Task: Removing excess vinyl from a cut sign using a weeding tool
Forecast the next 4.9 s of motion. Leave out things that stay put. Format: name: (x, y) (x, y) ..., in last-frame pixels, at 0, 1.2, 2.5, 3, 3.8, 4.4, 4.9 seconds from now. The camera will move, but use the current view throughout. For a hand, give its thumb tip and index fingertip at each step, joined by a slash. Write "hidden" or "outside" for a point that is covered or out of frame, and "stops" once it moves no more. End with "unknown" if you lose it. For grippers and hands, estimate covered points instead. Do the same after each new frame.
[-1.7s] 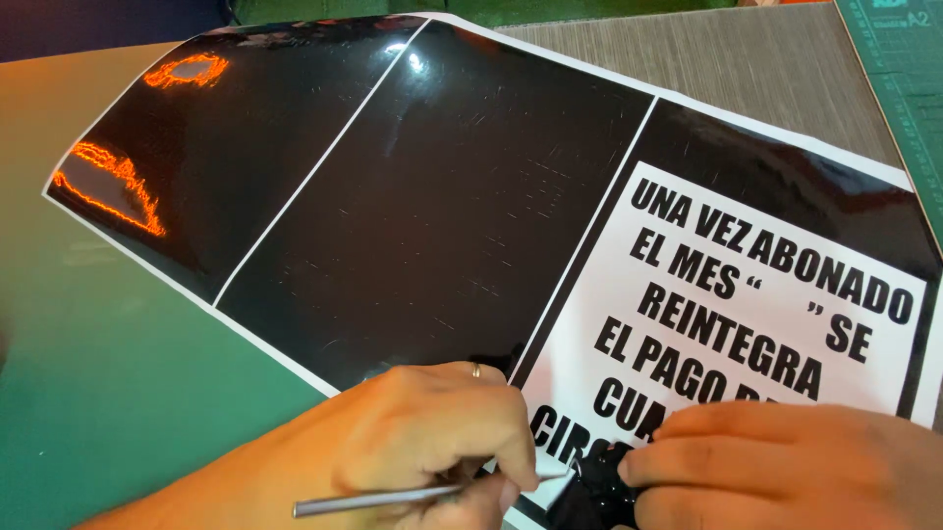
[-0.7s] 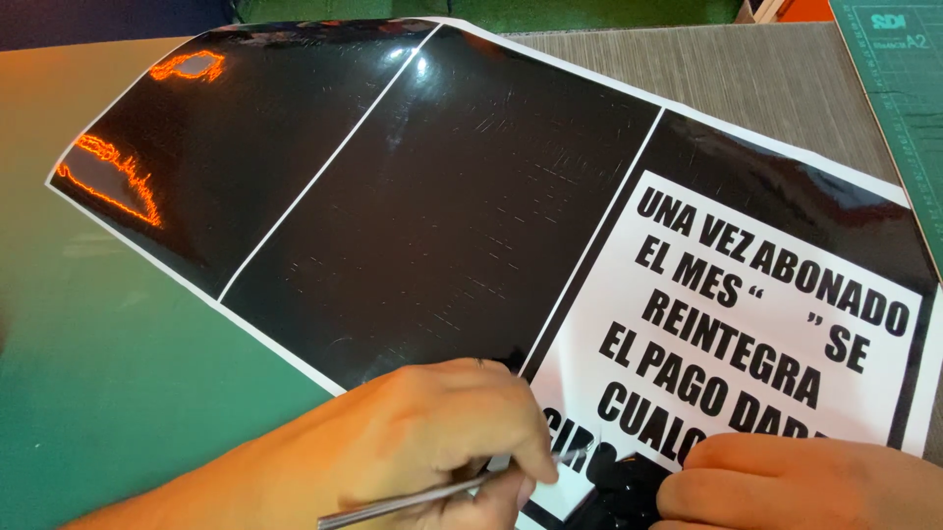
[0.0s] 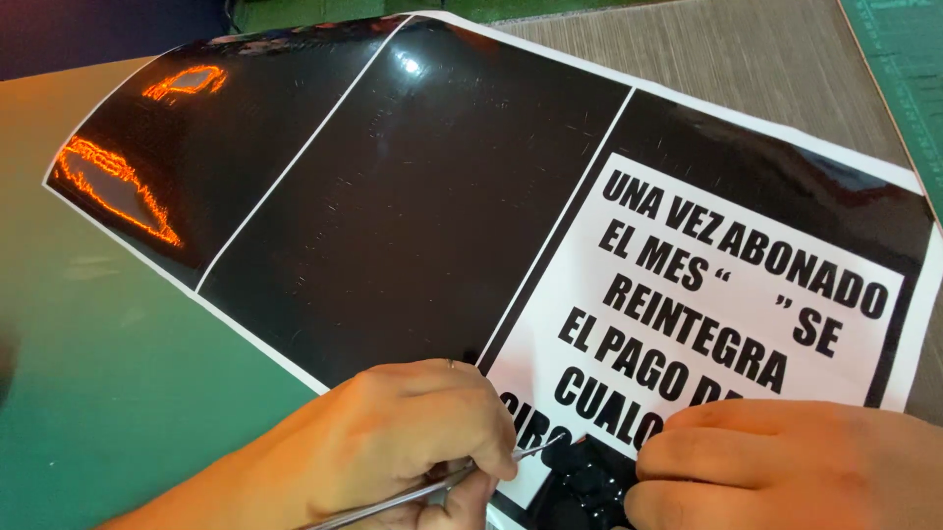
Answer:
metal weeding pick: (439, 486) (415, 488) (412, 476) (398, 497) (399, 484) (404, 475) (399, 483)
left hand: (488, 464)/(497, 479) (455, 447)/(488, 461) (455, 458)/(478, 469) (470, 472)/(465, 496) (443, 463)/(461, 482) (457, 462)/(480, 469) (453, 459)/(479, 470)
right hand: outside/(637, 518) outside/(636, 515) (670, 529)/(641, 514) outside/(631, 516) outside/(636, 510) (623, 528)/(638, 506) outside/(646, 517)

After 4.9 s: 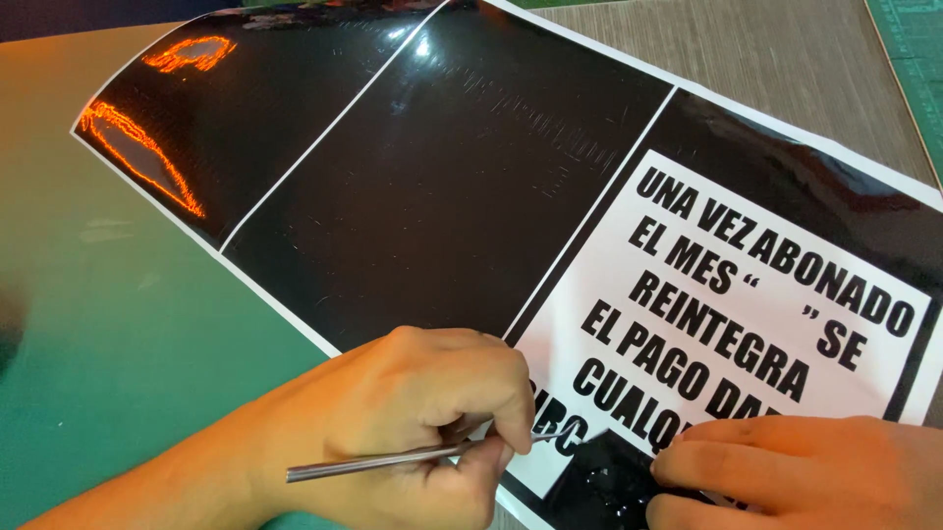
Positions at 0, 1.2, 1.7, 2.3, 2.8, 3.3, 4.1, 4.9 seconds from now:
metal weeding pick: (427, 453) (444, 481) (448, 477) (449, 476) (449, 475) (459, 474) (454, 483) (436, 434)
strip of excess black vinyl: (607, 477) (571, 468) (569, 442) (567, 442) (566, 437) (573, 445) (584, 457) (591, 495)
left hand: (480, 435)/(509, 447) (503, 455)/(519, 480) (491, 453)/(518, 471) (487, 445)/(518, 472) (492, 457)/(517, 478) (516, 450)/(528, 478) (522, 456)/(519, 486) (478, 441)/(502, 457)
right hand: outside/(658, 512) (648, 434)/(577, 409) (610, 438)/(566, 352) (610, 434)/(562, 354) (616, 433)/(583, 350) (609, 430)/(580, 350) (609, 453)/(572, 399) (653, 525)/(633, 510)

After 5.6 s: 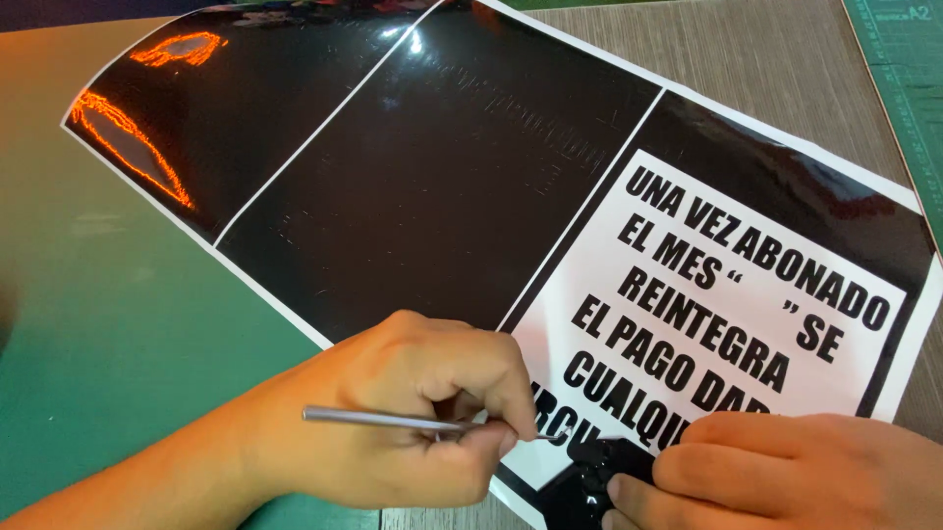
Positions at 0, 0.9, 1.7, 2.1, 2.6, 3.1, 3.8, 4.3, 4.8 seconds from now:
metal weeding pick: (435, 425) (413, 424) hidden hidden (505, 506) (371, 457) (425, 277) (363, 172) (339, 394)
black and white vinyl sign sheet: (467, 203) (467, 203) (467, 203) (467, 203) (467, 203) (467, 203) (479, 250) (551, 205) (613, 149)
strip of excess black vinyl: (601, 474) (588, 476) (576, 447) (577, 412) (564, 444) (600, 469) (466, 397) (463, 297) (472, 313)
left hand: (500, 439)/(520, 441) (478, 425)/(496, 420) outside/(553, 521) (565, 527)/(548, 516) outside (453, 458)/(468, 469) (463, 321)/(443, 282) (388, 113)/(459, 140) (399, 381)/(409, 381)
right hand: outside/(618, 492) (674, 495)/(613, 477) (638, 434)/(560, 387) (623, 430)/(558, 306) (605, 451)/(570, 420) (658, 459)/(654, 459) (497, 409)/(479, 374) (492, 307)/(486, 286) (496, 320)/(475, 298)

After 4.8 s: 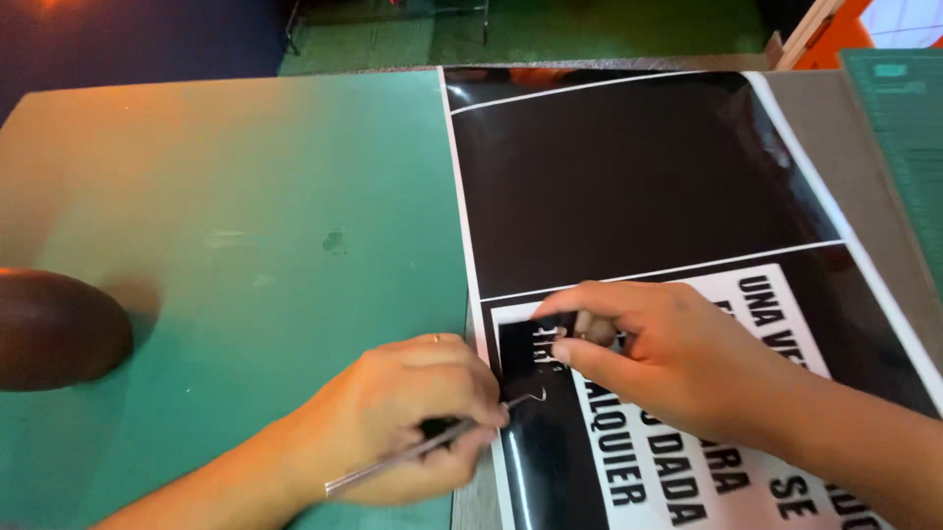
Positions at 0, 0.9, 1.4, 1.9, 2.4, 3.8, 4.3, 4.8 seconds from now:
metal weeding pick: (435, 443) (479, 472) (470, 469) (463, 468) (431, 491) (391, 479) outside outside
strip of excess black vinyl: (533, 344) (536, 392) (537, 374) (541, 382) (532, 360) (550, 405) (533, 416) (530, 414)
left hand: (486, 423)/(498, 424) (526, 471)/(528, 464) (522, 463)/(530, 460) (518, 462)/(526, 461) (477, 452)/(485, 473) (429, 478)/(445, 500) (457, 462)/(470, 497) (457, 461)/(463, 498)
right hand: (560, 350)/(533, 328) (576, 409)/(536, 339) (576, 408)/(524, 334) (576, 409)/(517, 314) (572, 399)/(514, 312) (576, 397)/(560, 384) (555, 409)/(523, 408) (551, 414)/(519, 404)

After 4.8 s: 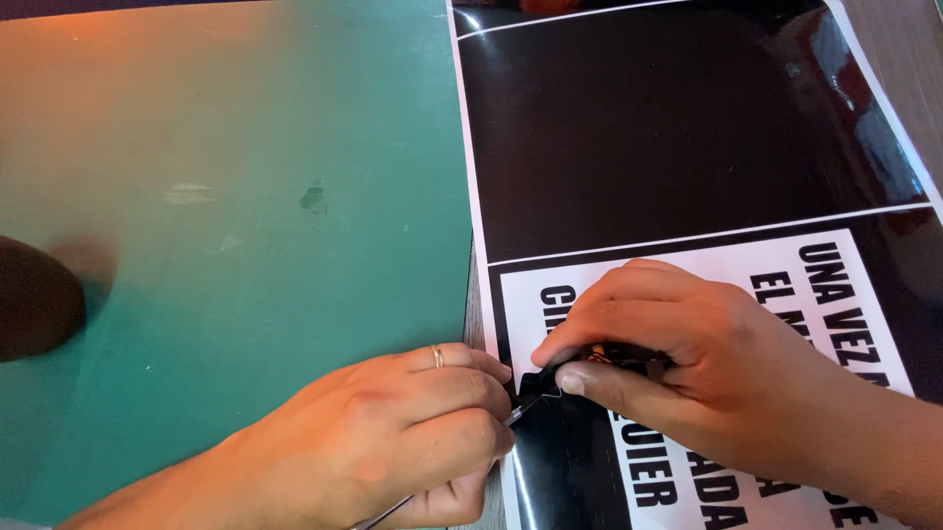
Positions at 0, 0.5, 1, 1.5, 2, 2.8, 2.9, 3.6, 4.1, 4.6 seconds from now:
metal weeding pick: (415, 495) (417, 502) (414, 508) (415, 508) (417, 517) (438, 357) (445, 363) (426, 339) (444, 383) (457, 397)
strip of excess black vinyl: (548, 378) (554, 394) (549, 388) (570, 388) (582, 424) (584, 417) (585, 414) (583, 414) (589, 439) (623, 422)
left hand: (477, 418)/(482, 453) (490, 425)/(483, 448) (480, 446)/(474, 460) (479, 448)/(471, 466) (482, 459)/(463, 476) (474, 355)/(506, 363) (484, 366)/(513, 368) (475, 339)/(493, 347) (480, 378)/(508, 387) (517, 397)/(523, 415)
right hand: (570, 378)/(537, 368) (575, 397)/(545, 389) (575, 380)/(548, 385) (585, 385)/(560, 394) (618, 457)/(565, 425) (653, 495)/(600, 447) (655, 498)/(601, 449) (621, 489)/(595, 444) (690, 433)/(574, 395) (632, 407)/(591, 331)

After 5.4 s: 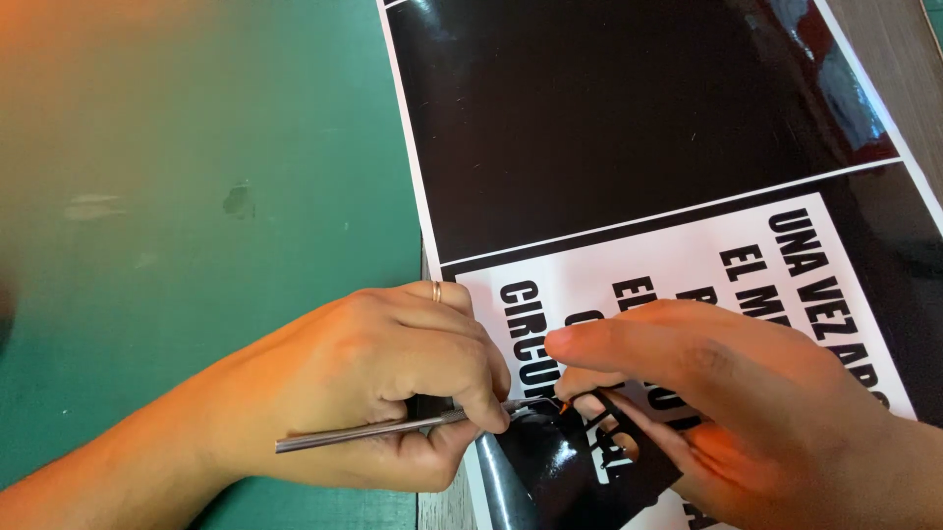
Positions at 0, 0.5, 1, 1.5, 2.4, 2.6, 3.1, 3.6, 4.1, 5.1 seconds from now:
metal weeding pick: (413, 424) (377, 420) (377, 386) (357, 490) (384, 501) (388, 500) (390, 492) (408, 483) stops
strip of excess black vinyl: (604, 453) (616, 440) (561, 433) (610, 430) (610, 434) (620, 442) (615, 455) (609, 453) (603, 438) (603, 457)
left hand: (478, 404)/(485, 440) (422, 404)/(454, 424) (441, 383)/(481, 391) (437, 485)/(426, 504) (443, 449)/(413, 483) (430, 446)/(411, 480) (472, 471)/(449, 494) (464, 423)/(463, 470) stops
right hand: (602, 408)/(564, 346) (600, 412)/(560, 350) (613, 478)/(582, 474) (655, 418)/(575, 403) (602, 427)/(566, 393) (623, 437)/(575, 406) (602, 443)/(572, 423) (609, 420)/(558, 393) (637, 409)/(555, 384) (617, 417)/(559, 389)

